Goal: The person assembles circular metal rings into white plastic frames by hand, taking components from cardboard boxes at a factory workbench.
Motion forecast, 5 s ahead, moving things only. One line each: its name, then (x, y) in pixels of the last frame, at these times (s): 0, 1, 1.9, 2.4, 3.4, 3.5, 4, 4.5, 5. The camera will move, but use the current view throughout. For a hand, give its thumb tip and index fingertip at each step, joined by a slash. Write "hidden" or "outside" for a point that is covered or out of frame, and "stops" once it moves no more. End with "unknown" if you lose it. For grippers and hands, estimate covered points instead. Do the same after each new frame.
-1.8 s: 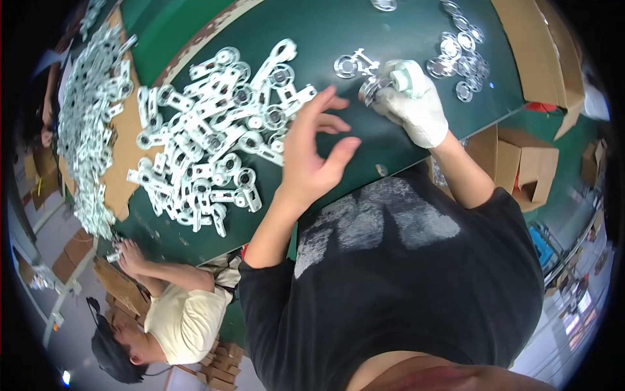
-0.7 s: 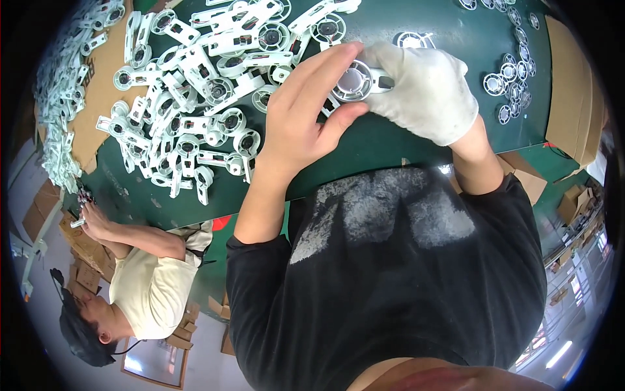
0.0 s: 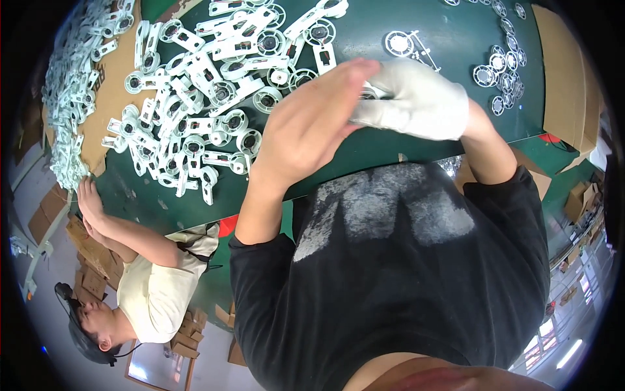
white plastic fan frame: hidden (320, 85) (485, 46) (483, 60) outside (418, 20) (369, 100) (349, 91) (360, 107)
chrome spoked ring: (398, 44) (398, 44) (398, 48) (378, 94) (352, 89) (348, 86) (324, 104) (318, 97) (330, 111)
left hand: (364, 114)/(364, 62) outside (398, 65)/(394, 54) (369, 90)/(387, 105) (353, 113)/(355, 71) (365, 108)/(349, 65) (339, 104)/(319, 69) (352, 115)/(315, 56) (355, 134)/(335, 76)
right hand: (353, 122)/(355, 120) (336, 99)/(339, 77) (477, 69)/(462, 55) (499, 46)/(465, 55) outside (450, 25)/(431, 39) (393, 87)/(380, 102) (376, 72)/(356, 84) (382, 97)/(360, 90)

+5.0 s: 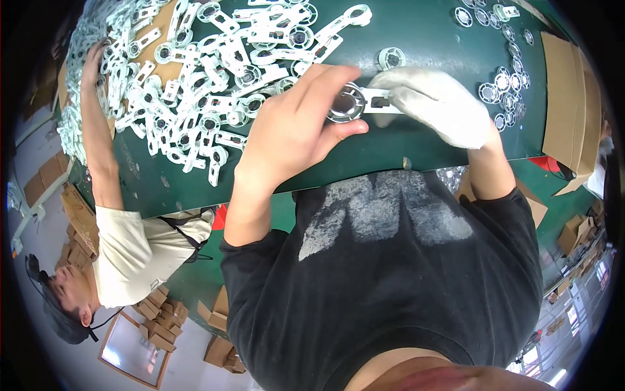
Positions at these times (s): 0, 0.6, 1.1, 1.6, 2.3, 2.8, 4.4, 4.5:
white plastic fan frame: (371, 101) (357, 97) outside hidden hidden hidden hidden hidden
chrome spoked ring: (344, 103) (346, 109) outside hidden hidden hidden hidden hidden
white plastic fan frame: (351, 109) (351, 109) (351, 109) (352, 103) (303, 106) (300, 104) (372, 66) (371, 66)
left hand: (364, 126)/(353, 70) (376, 130)/(358, 71) (360, 100)/(346, 65) (350, 114)/(347, 93) (296, 114)/(282, 93) (290, 90)/(283, 80) (342, 46)/(338, 20) (344, 49)/(339, 21)
right hand: (391, 92)/(372, 89) (350, 117)/(347, 81) outside/(404, 3) (522, 61)/(530, 53) (456, 30)/(470, 13) (454, 34)/(466, 20) (378, 71)/(370, 102) (376, 72)/(370, 103)

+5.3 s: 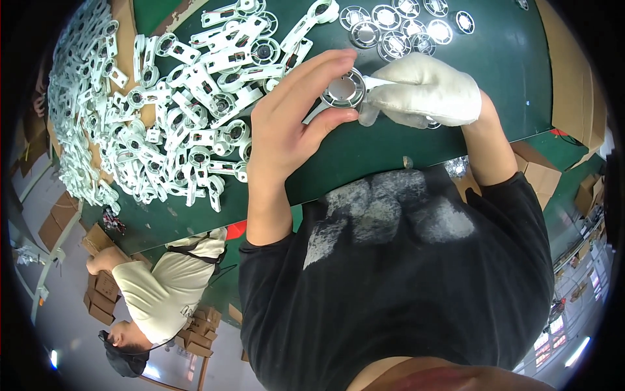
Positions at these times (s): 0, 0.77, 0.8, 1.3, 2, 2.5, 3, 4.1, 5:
white plastic fan frame: (371, 85) (374, 82) (373, 81) (359, 104) hidden hidden hidden hidden hidden
chrome spoked ring: (342, 88) (360, 91) (360, 91) (349, 117) hidden hidden hidden hidden hidden
white plastic fan frame: (310, 22) (310, 22) (310, 22) (310, 22) (307, 13) (372, 7) (391, 11) (371, 83) (351, 93)
chrome spoked ring: hidden hidden hidden hidden hidden (386, 85) (376, 86) (355, 82) (353, 103)
left hand: (358, 113)/(350, 61) (360, 122)/(379, 63) (362, 128)/(372, 56) (377, 125)/(383, 89) (314, 10)/outside (401, 31)/outside (364, 96)/(369, 79) (358, 104)/(354, 58) (368, 112)/(365, 70)
right hand: (369, 96)/(367, 122) (348, 110)/(350, 106) (347, 109)/(346, 101) (351, 121)/(354, 91) (358, 55)/(350, 42) (367, 34)/outside (377, 29)/(369, 9) (374, 107)/(381, 104) (345, 113)/(348, 94)

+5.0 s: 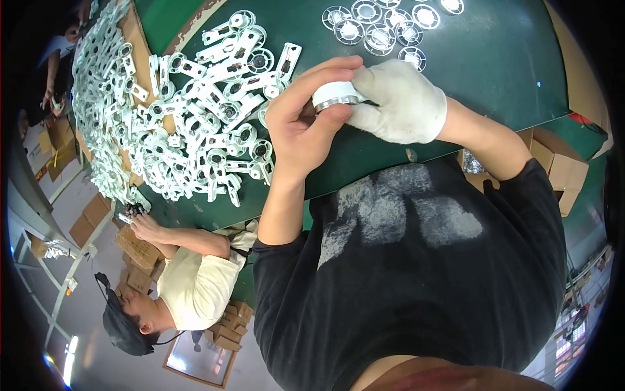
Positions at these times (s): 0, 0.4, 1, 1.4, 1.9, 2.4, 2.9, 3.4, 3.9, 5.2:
white plastic fan frame: (319, 106) (319, 106) (317, 91) (415, 8) (363, 52) (357, 69) (369, 88) (347, 80) (287, 19) hidden
white plastic fan frame: (344, 92) (283, 15) hidden hidden hidden hidden hidden hidden hidden hidden
chrome spoked ring: (337, 103) (247, 15) hidden hidden hidden hidden hidden hidden hidden hidden
chrome spoked ring: (349, 31) (346, 32) (343, 33) (341, 33) (328, 62) (329, 72) (347, 92) (334, 89) (248, 11) hidden
left hand: (355, 109)/(347, 69) (231, 16)/outside (327, 95)/(316, 76) (342, 35)/(328, 2) (324, 81)/(350, 48) (342, 91)/(332, 58) (348, 107)/(337, 60) (343, 97)/(335, 54) (238, 12)/(248, 1) (306, 34)/(305, 31)
right hand: (338, 113)/(344, 93) (336, 60)/(344, 40) (359, 49)/(334, 18) outside (366, 59)/(371, 57) (362, 80)/(373, 79) (347, 108)/(368, 110) (334, 102)/(342, 81) (337, 51)/(336, 29) (349, 50)/(344, 30)

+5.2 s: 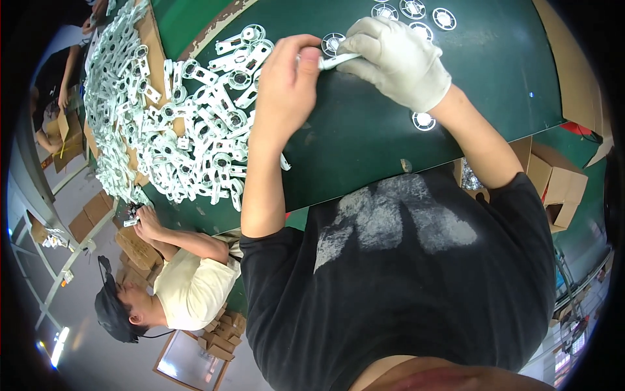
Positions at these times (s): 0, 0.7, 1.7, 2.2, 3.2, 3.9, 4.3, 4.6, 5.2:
white plastic fan frame: (334, 62) (360, 26) (345, 79) (346, 92) hidden hidden hidden hidden hidden
chrome spoked ring: (334, 45) (311, 57) (317, 86) (341, 104) hidden hidden hidden hidden hidden
white plastic fan frame: (293, 76) (293, 76) (293, 76) (293, 76) (293, 76) (420, 7) (380, 32) (370, 66) (359, 66)
chrome spoked ring: hidden hidden hidden (366, 31) (366, 31) (366, 32) (330, 48) (347, 64) (347, 75)
left hand: (312, 49)/(311, 46) (304, 50)/(308, 43) (338, 103)/(317, 63) (356, 121)/(338, 63) (292, 95)/(264, 84) (353, 45)/(374, 31) (337, 61)/(329, 41) (355, 82)/(346, 38) (362, 95)/(344, 40)
right hand: (351, 65)/(347, 46) (372, 27)/(363, 31) (355, 74)/(341, 85) (334, 115)/(339, 101) (345, 73)/(341, 56) outside (387, 45)/(382, 28) (379, 69)/(365, 50) (337, 91)/(344, 88)

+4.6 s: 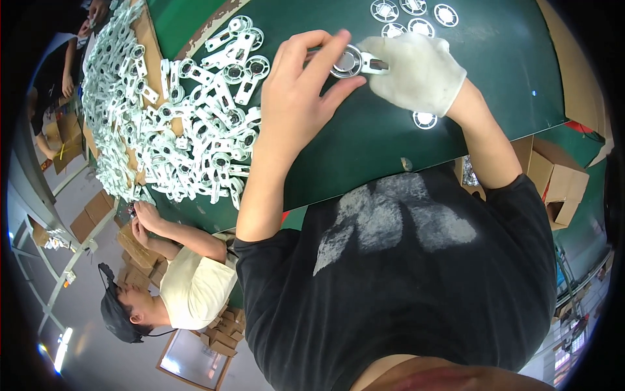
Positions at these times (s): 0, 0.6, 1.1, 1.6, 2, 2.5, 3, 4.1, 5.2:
white plastic fan frame: (367, 64) (356, 63) (344, 74) hidden hidden hidden hidden hidden hidden
chrome spoked ring: (344, 62) (344, 73) (333, 84) hidden hidden hidden hidden hidden hidden
white plastic fan frame: (251, 78) (251, 78) (251, 78) (251, 78) (254, 83) (432, 12) (365, 56) (353, 73) hidden
chrome spoked ring: hidden hidden (375, 53) (378, 56) (380, 57) (382, 59) (339, 62) (337, 84) hidden
left hand: (352, 80)/(342, 35) (359, 94)/(339, 37) (357, 89)/(350, 59) (235, 21)/(229, 15) (268, 79)/(251, 70) (388, 78)/(379, 47) (331, 64)/(332, 45) (349, 106)/(343, 60) (248, 80)/(218, 66)
right hand: (377, 66)/(363, 47) (334, 91)/(342, 86) (344, 92)/(348, 68) (343, 66)/(341, 42) (335, 86)/(332, 59) outside (365, 58)/(362, 40) (329, 96)/(341, 92) (348, 54)/(341, 43)

